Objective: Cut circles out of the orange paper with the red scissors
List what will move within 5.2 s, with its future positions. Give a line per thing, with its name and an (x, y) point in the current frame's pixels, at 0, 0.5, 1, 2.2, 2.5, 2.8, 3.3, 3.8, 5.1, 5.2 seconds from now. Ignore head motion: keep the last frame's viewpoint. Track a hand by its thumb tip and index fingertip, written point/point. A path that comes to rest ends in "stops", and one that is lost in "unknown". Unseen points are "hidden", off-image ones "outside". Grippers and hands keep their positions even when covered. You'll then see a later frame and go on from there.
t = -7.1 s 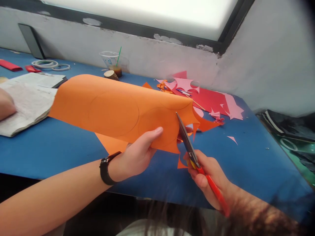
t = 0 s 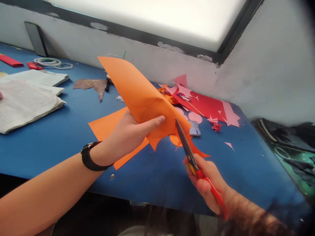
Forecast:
orange paper sheet with drawn circles and cutouts: (143, 98) (161, 102) (156, 106) (150, 107) (149, 104) (152, 102) (154, 101) (153, 100) (158, 101) (160, 100)
left hand: (171, 115)/(167, 109) (178, 122)/(174, 111) (177, 122)/(174, 116) (167, 115)/(167, 111) (167, 116)/(167, 111) (166, 114)/(168, 111) (167, 114)/(169, 101) (172, 113)/(170, 110) (174, 123)/(175, 113) (174, 123)/(176, 114)
right hand: (195, 186)/(182, 168) (205, 190)/(182, 170) (196, 185)/(182, 170) (194, 190)/(183, 169) (196, 186)/(183, 169) (197, 186)/(183, 169) (189, 179)/(180, 166) (192, 185)/(184, 170) (194, 193)/(181, 168) (194, 190)/(181, 168)

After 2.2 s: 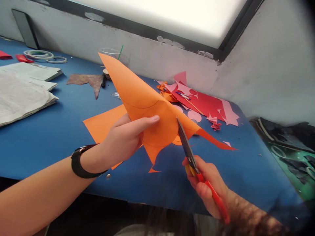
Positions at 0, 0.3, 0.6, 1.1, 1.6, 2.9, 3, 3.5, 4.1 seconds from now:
orange paper sheet with drawn circles and cutouts: (148, 105) (147, 102) (150, 100) (153, 98) (151, 97) (156, 98) (159, 98) (165, 97) (171, 110)
left hand: (166, 114)/(166, 109) (167, 115)/(166, 109) (165, 113)/(167, 109) (166, 113)/(168, 99) (172, 112)/(169, 109) (174, 122)/(174, 112) (174, 123)/(176, 112) (172, 122)/(174, 111) (172, 119)/(161, 113)
right hand: (194, 192)/(181, 169) (196, 189)/(181, 169) (196, 189)/(182, 169) (188, 180)/(179, 166) (191, 186)/(182, 170) (194, 196)/(179, 168) (193, 193)/(180, 169) (196, 198)/(180, 169) (195, 192)/(182, 168)

